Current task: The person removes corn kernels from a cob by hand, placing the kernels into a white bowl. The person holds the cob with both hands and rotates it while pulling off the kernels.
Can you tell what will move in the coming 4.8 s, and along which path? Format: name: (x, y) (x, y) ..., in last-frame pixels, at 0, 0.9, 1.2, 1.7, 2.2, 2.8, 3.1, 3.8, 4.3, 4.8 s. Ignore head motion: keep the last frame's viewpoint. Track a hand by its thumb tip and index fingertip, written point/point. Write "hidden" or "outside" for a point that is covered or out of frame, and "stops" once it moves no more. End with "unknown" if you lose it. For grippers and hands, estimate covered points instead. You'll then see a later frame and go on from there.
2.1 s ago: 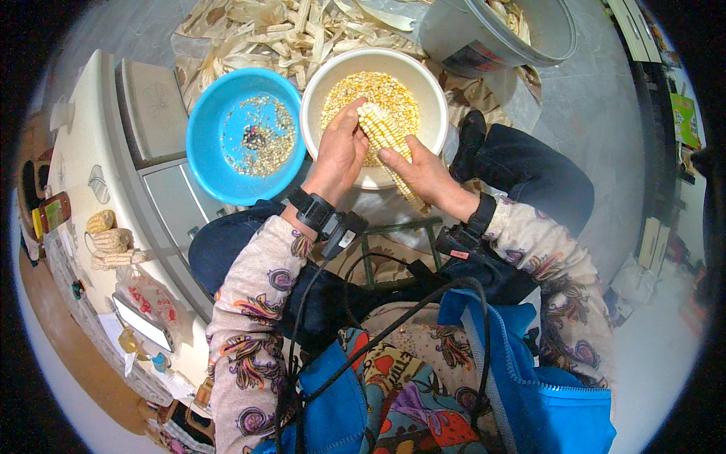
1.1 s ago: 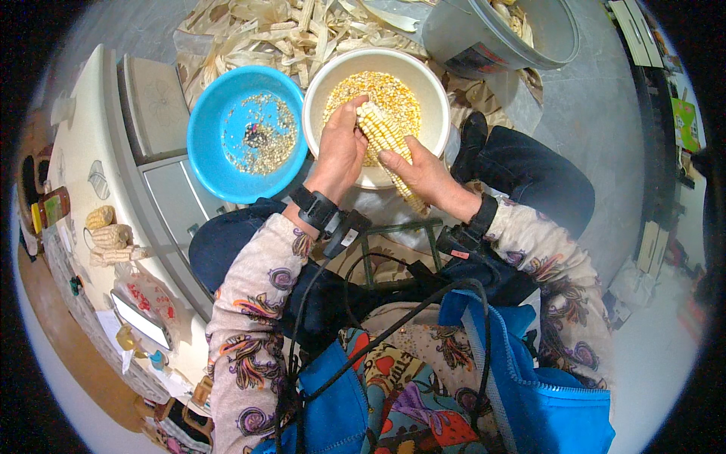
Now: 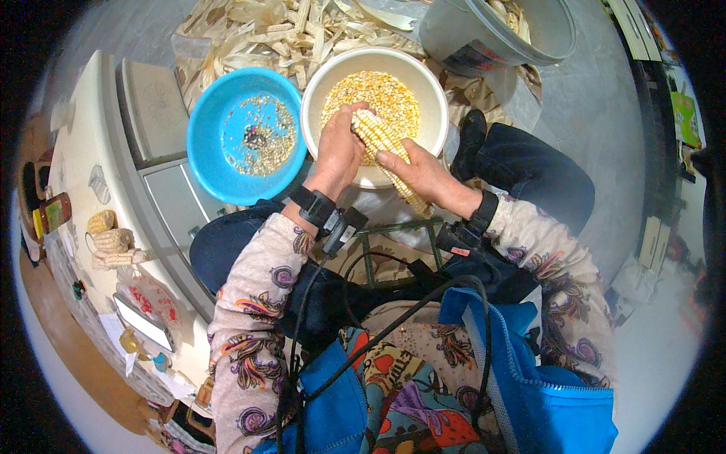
yellow and white corn cob: (387, 157) (391, 170) (397, 167) (390, 160) (387, 153) (376, 137) (381, 144) (374, 142) (376, 151) (369, 142)
right hand: (382, 154)/(387, 148) (381, 164)/(383, 157) (389, 153)/(386, 164) (382, 147)/(381, 154) (381, 141)/(379, 147) (397, 102)/(380, 121) (389, 92)/(376, 111) (381, 97)/(377, 116) (385, 106)/(373, 117) (378, 103)/(370, 116)

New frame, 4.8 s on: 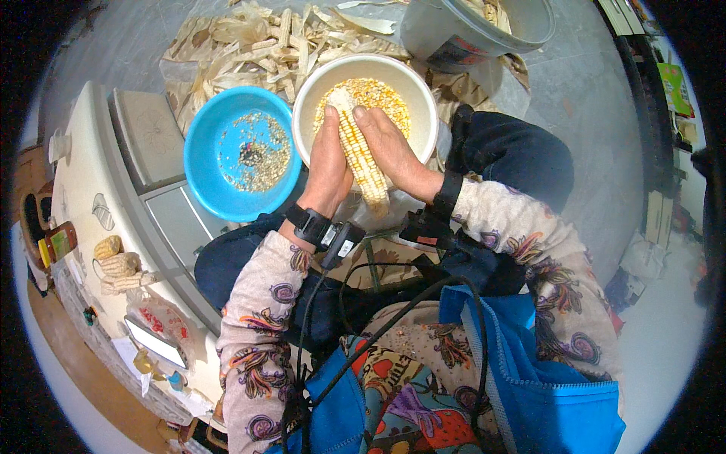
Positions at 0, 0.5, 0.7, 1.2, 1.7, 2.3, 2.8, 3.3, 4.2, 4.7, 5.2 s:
yellow and white corn cob: (358, 149) (355, 142) (357, 145) (349, 142) (340, 143) (334, 142) (326, 140) (338, 132) (327, 130) (275, 120) (253, 129)
left hand: (327, 111)/(353, 105) (325, 108)/(351, 101) (327, 109)/(352, 103) (313, 107)/(344, 104) (301, 106)/(329, 101) (289, 106)/(316, 101) (279, 109)/(308, 102) (311, 109)/(335, 109) (316, 106)/(327, 100) (266, 98)/(272, 93) (249, 104)/(252, 99)
right hand: (362, 110)/(357, 123) (370, 105)/(349, 117) (364, 106)/(349, 117) (358, 119)/(348, 119) (351, 124)/(343, 136) (350, 128)/(348, 146) (348, 135)/(346, 151) (356, 123)/(347, 143) (354, 126)/(343, 146) (348, 122)/(339, 125) (315, 138)/(312, 141)

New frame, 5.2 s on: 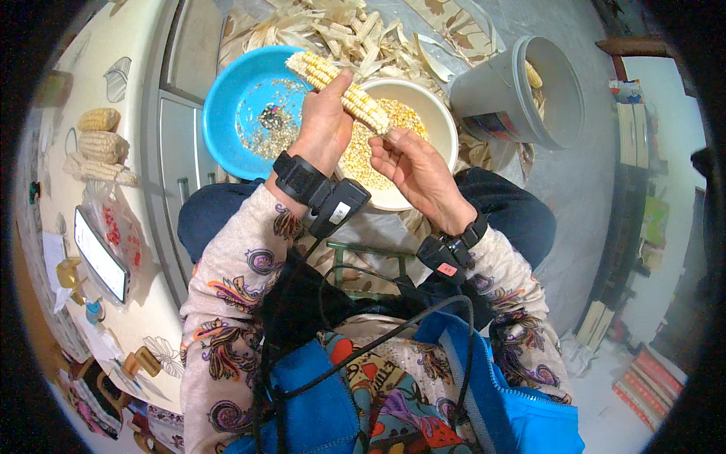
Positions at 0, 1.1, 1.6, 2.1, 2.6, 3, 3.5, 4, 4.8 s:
yellow and white corn cob: (338, 92) (341, 95) (316, 80) (274, 65) (258, 69) (271, 70) (367, 95) (387, 118) (369, 139)
left hand: (346, 69)/(344, 66) (333, 67)/(336, 69) (300, 56)/(305, 55) (280, 48)/(274, 50) (266, 53)/(257, 55) (253, 55)/(264, 46) (347, 72)/(374, 70) (373, 92)/(393, 96) (358, 117)/(374, 122)
right hand: (396, 132)/(387, 133) (394, 130)/(383, 118) (347, 123)/(339, 112) (332, 102)/(330, 100) (318, 106)/(309, 105) (303, 124)/(295, 112) (410, 116)/(394, 133) (414, 122)/(391, 134) (389, 147)/(374, 144)

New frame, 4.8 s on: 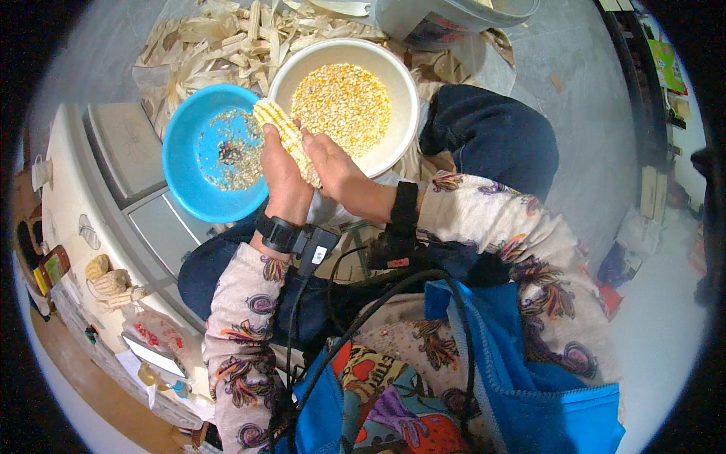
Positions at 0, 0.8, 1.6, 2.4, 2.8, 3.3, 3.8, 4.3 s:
yellow and white corn cob: (288, 141) (296, 130) (288, 119) (297, 117) (303, 118) (310, 121) stops
left hand: (267, 128)/(289, 117) (281, 109)/(304, 112) (269, 99)/(302, 100) (281, 95)/(316, 95) (289, 99)/(318, 98) (296, 103)/(316, 97) stops
right hand: (305, 141)/(297, 142) (312, 142)/(311, 163) (311, 140)/(301, 150) (315, 119)/(312, 134) (321, 118)/(318, 128) (321, 118)/(325, 129) (324, 111)/(328, 123) (323, 112)/(323, 122)

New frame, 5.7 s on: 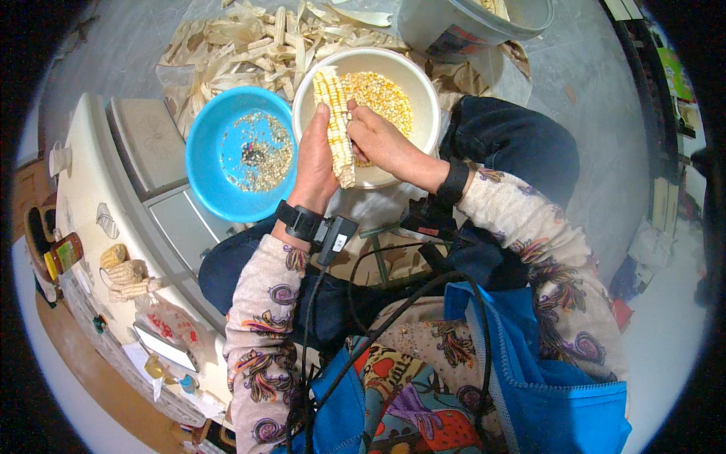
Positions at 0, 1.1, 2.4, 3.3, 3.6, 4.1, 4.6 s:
yellow and white corn cob: (336, 125) (349, 132) (360, 140) (361, 137) (362, 138) (356, 135) (349, 133)
left hand: (317, 106)/(345, 100) (334, 115)/(352, 108) (347, 123)/(366, 118) (358, 126)/(366, 118) (368, 132)/(367, 123) (358, 124)/(361, 114) (344, 119)/(352, 110)
right hand: (348, 123)/(345, 119) (352, 104)/(361, 118) (362, 91)/(360, 103) (370, 86)/(360, 103) (367, 90)/(363, 103) (362, 97)/(359, 108) (357, 106)/(360, 116)

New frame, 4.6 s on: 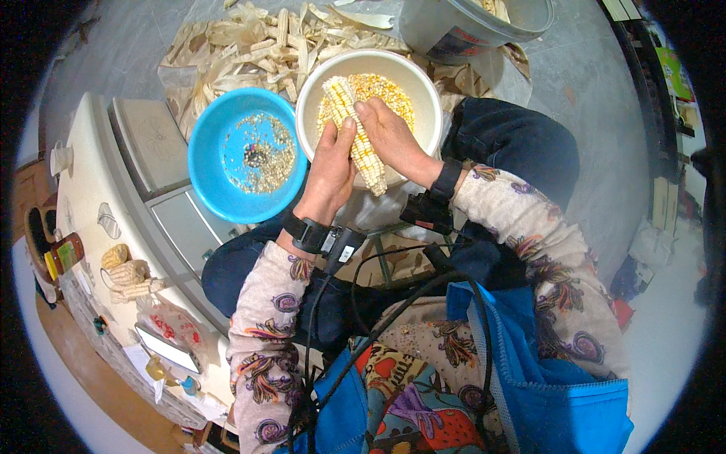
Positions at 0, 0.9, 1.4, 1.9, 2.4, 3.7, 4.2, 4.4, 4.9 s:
yellow and white corn cob: (354, 134) (348, 129) (336, 123) (331, 123) (327, 120) (325, 115) (332, 107) (324, 124) (339, 150)
left hand: (349, 119)/(356, 111) (340, 116)/(349, 109) (326, 109)/(339, 102) (317, 109)/(331, 100) (304, 108)/(321, 99) (304, 104)/(323, 95) (323, 95)/(328, 84) (293, 88)/(301, 85) (327, 96)/(329, 99)
right hand: (362, 106)/(364, 117) (359, 113)/(361, 124) (353, 119)/(349, 115) (351, 126)/(347, 132) (349, 116)/(336, 122) (379, 94)/(361, 102) (344, 121)/(355, 121) (340, 141)/(356, 138) (339, 139)/(341, 129)

